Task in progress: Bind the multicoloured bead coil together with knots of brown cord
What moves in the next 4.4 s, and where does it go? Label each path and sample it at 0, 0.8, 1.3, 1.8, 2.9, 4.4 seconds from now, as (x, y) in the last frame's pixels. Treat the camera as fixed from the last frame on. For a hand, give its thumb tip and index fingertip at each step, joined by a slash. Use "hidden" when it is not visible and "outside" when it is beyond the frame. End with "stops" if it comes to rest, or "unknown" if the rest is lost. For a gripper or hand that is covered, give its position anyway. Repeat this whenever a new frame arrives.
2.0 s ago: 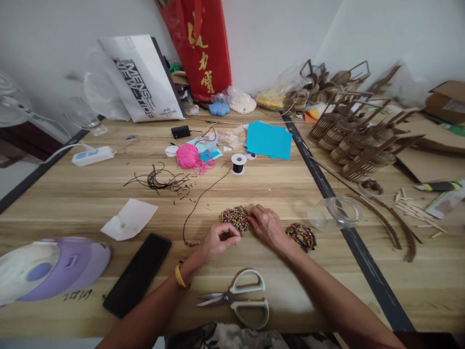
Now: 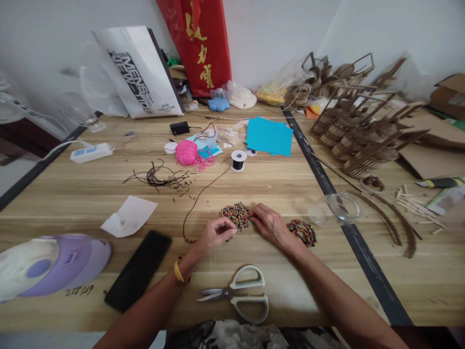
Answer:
right hand: (253, 217)/(250, 219) (249, 225)/(248, 225) (243, 232)/(242, 231) stops

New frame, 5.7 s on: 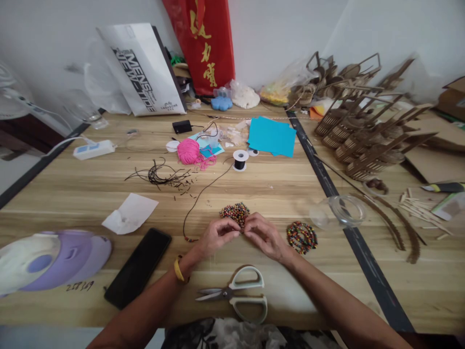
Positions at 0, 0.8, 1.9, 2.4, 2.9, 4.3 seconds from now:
left hand: (241, 234)/(240, 234) (240, 236)/(238, 239) (229, 218)/(229, 224) (234, 223)/(236, 226) (234, 225)/(238, 227) (234, 221)/(234, 227)
right hand: (247, 235)/(245, 235) (248, 234)/(246, 233) (238, 228)/(241, 200) (232, 236)/(235, 203) (231, 240)/(235, 204) (234, 235)/(235, 203)

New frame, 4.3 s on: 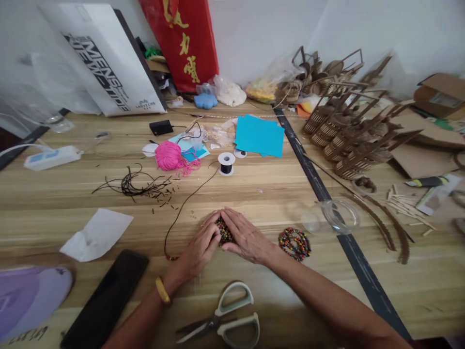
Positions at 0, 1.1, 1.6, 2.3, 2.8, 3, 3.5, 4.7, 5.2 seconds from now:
brown cord with threaded beads: (168, 257) (163, 269) (155, 297) (133, 291) (174, 249) (175, 248) (173, 249) (178, 245) (177, 245)
left hand: (220, 236)/(221, 242) (202, 237)/(203, 241) (159, 259)/(159, 268) (73, 236)/(81, 244) (236, 282)/(233, 286) (233, 277)/(233, 282) (211, 236)/(212, 242) (224, 232)/(227, 234) (224, 231)/(225, 235)
right hand: (220, 252)/(221, 214) (226, 237)/(220, 215) (217, 245)/(210, 226) (204, 218)/(203, 220) (219, 210)/(218, 214) (224, 209)/(221, 213) (239, 215)/(233, 220) (216, 262)/(223, 213) (216, 248)/(222, 212)

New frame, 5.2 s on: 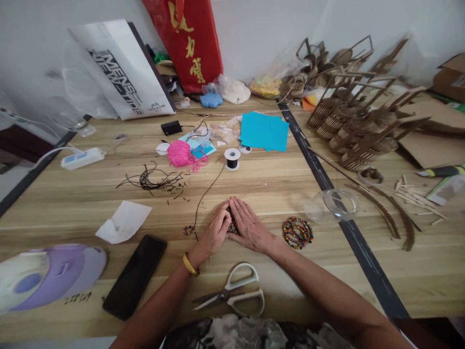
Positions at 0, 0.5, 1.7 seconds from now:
pile of loose multicoloured beads: (232, 222) (222, 223) (231, 223)
left hand: (231, 218)/(232, 222) (217, 211)/(220, 212) (227, 216)/(231, 216)
right hand: (224, 234)/(229, 202) (225, 235)/(220, 213) (225, 246)/(231, 205)

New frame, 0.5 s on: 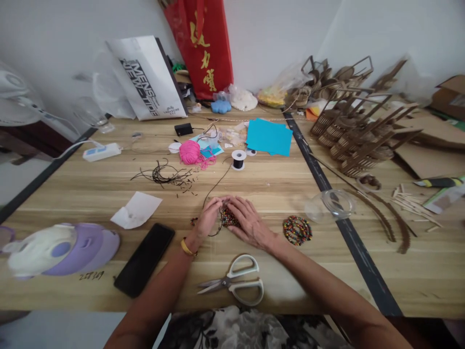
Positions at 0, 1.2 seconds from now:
left hand: (224, 203)/(226, 205) (233, 209)/(236, 210)
right hand: (230, 227)/(227, 206) (229, 237)/(237, 199)

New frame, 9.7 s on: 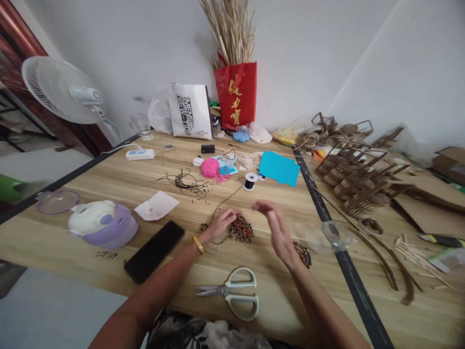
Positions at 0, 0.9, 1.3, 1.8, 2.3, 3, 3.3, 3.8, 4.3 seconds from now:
brown cord with threaded beads: (206, 227) (208, 222) (207, 222) (208, 222) (218, 234) (209, 225) stops
left hand: (239, 217)/(236, 221) (236, 212)/(235, 218) (235, 212)/(234, 216) (241, 221)/(239, 223) (218, 236)/(221, 236) (206, 224)/(209, 224) (206, 228)/(213, 226) (208, 219)/(208, 222) (209, 218)/(209, 221)
right hand: (260, 217)/(255, 207) (250, 220)/(244, 211) (249, 217)/(245, 212) (244, 215)/(242, 223) (251, 243)/(250, 250) (247, 250)/(248, 258) (247, 250)/(247, 257) (248, 249)/(247, 256) (248, 249)/(245, 254)

